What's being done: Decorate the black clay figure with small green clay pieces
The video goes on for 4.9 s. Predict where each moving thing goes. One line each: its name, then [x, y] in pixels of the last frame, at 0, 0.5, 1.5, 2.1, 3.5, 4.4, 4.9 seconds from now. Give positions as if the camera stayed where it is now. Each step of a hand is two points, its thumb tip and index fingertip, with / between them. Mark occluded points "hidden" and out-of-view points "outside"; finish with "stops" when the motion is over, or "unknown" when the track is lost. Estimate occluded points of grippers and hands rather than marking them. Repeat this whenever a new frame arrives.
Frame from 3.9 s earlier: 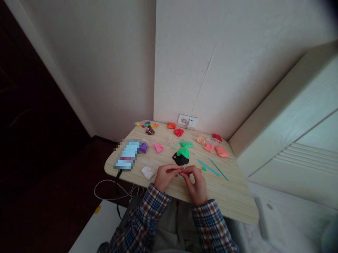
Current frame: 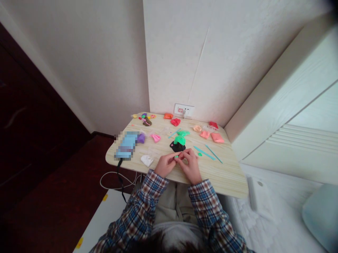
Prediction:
left hand: [179, 160]/[183, 153] [180, 158]/[179, 155] [180, 159]/[184, 155] [175, 158]/[176, 148] [178, 154]/[176, 152] [180, 155]/[182, 153] [178, 154]/[183, 155]
right hand: [177, 156]/[179, 161] [179, 157]/[179, 155] [179, 157]/[180, 159] [177, 157]/[178, 155] [181, 157]/[177, 152] [182, 159]/[176, 156] [182, 157]/[178, 153]

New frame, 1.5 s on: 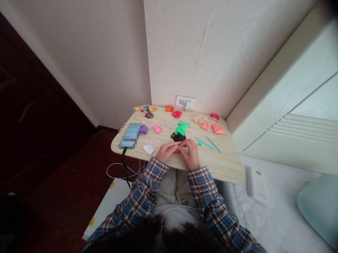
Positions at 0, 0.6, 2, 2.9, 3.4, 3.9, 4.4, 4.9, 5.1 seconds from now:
small green clay piece: hidden [172, 145] [176, 145] [177, 143] [178, 145] [176, 143] [169, 138] [172, 141] [173, 142]
left hand: [179, 147]/[183, 144] [175, 147]/[176, 138] [177, 143]/[176, 142] [180, 144]/[181, 142] [178, 143]/[183, 144] [178, 143]/[179, 143] [170, 136]/[175, 141] [171, 138]/[176, 140] [174, 140]/[176, 137]
right hand: [178, 146]/[180, 148] [177, 146]/[178, 144] [180, 146]/[176, 141] [182, 147]/[176, 145] [181, 145]/[177, 142] [178, 146]/[181, 135] [177, 146]/[178, 137] stops

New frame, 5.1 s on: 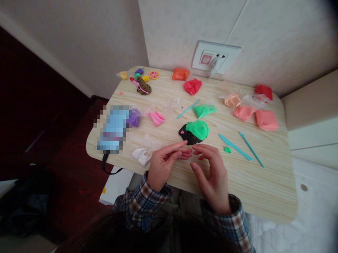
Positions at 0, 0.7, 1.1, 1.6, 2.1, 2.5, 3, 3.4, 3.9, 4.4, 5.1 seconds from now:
small green clay piece: [182, 155] [189, 164] [193, 165] [187, 158] [191, 160] hidden hidden hidden [190, 162] [189, 161] [188, 160]
left hand: [183, 151]/[188, 142] [188, 160]/[195, 142] [194, 166]/[196, 149] [189, 155]/[188, 152] [186, 158]/[191, 147] [176, 153]/[184, 153] [170, 151]/[179, 154] [171, 152]/[179, 154] [176, 163]/[187, 160] [187, 178]/[192, 161] [183, 171]/[189, 158]
right hand: [192, 162]/[192, 149] [189, 163]/[190, 164] [200, 163]/[192, 162] [192, 166]/[195, 148] [197, 163]/[191, 159] [192, 179]/[183, 160] [190, 181]/[184, 160] [196, 180]/[188, 161] [194, 164]/[191, 160] [198, 164]/[197, 157] [242, 150]/[242, 154]

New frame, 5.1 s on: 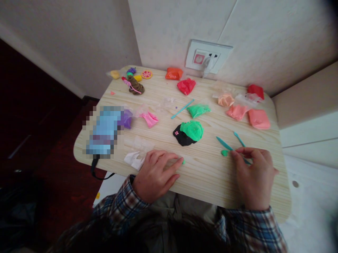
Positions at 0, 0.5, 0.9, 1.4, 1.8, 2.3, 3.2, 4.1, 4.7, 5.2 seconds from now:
small green clay piece: [184, 162] [184, 162] [184, 162] [184, 162] [184, 162] [184, 162] [182, 161] [183, 157] [184, 144] [186, 144]
flat blue plastic clay knife: [233, 151] [207, 161] [193, 165] [194, 161] [192, 163] [193, 160] [201, 156] [206, 164] [189, 166] [189, 166]
left hand: [178, 174]/[184, 160] [176, 171]/[185, 160] [169, 172]/[180, 161] [170, 171]/[180, 159] [177, 171]/[186, 158] [170, 172]/[180, 160] [174, 173]/[184, 166] [179, 155]/[180, 157] [180, 145]/[181, 147] [182, 145]/[182, 145]
right hand: [237, 151]/[237, 153] [205, 163]/[197, 167] [195, 161]/[196, 168] [193, 157]/[196, 165] [192, 157]/[195, 165] [194, 155]/[197, 164] [199, 152]/[202, 159] [206, 159]/[207, 164] [200, 154]/[197, 153] [189, 144]/[189, 148]

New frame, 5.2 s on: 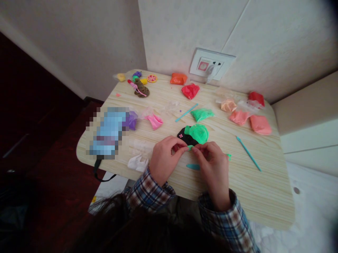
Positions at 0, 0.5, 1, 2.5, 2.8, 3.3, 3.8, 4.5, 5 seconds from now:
left hand: [187, 147]/[187, 148] [183, 144]/[185, 145] [183, 145]/[184, 146] [185, 148]/[190, 142] [182, 148]/[186, 141] [181, 148]/[185, 141] [180, 143]/[178, 142] stops
right hand: [194, 147]/[193, 151] [193, 145]/[192, 150] [192, 146]/[193, 151] [202, 148]/[201, 150] [205, 159]/[198, 160] [197, 158]/[190, 160] [194, 159]/[187, 161] [188, 162]/[182, 161] [186, 162]/[180, 158]

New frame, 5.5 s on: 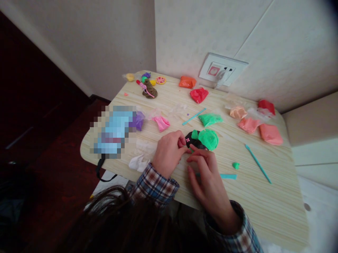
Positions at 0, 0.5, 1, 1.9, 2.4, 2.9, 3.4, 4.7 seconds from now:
left hand: [186, 148]/[186, 147] [191, 150]/[187, 144] [196, 153]/[190, 145] [188, 148]/[184, 144] [187, 144]/[182, 142] [193, 148]/[186, 145] stops
right hand: [191, 168]/[186, 164] [194, 167]/[190, 164] [200, 168]/[196, 166] [195, 169]/[193, 165] [197, 169]/[192, 167] [195, 171]/[191, 168] [195, 174]/[192, 171] [196, 174]/[193, 173]

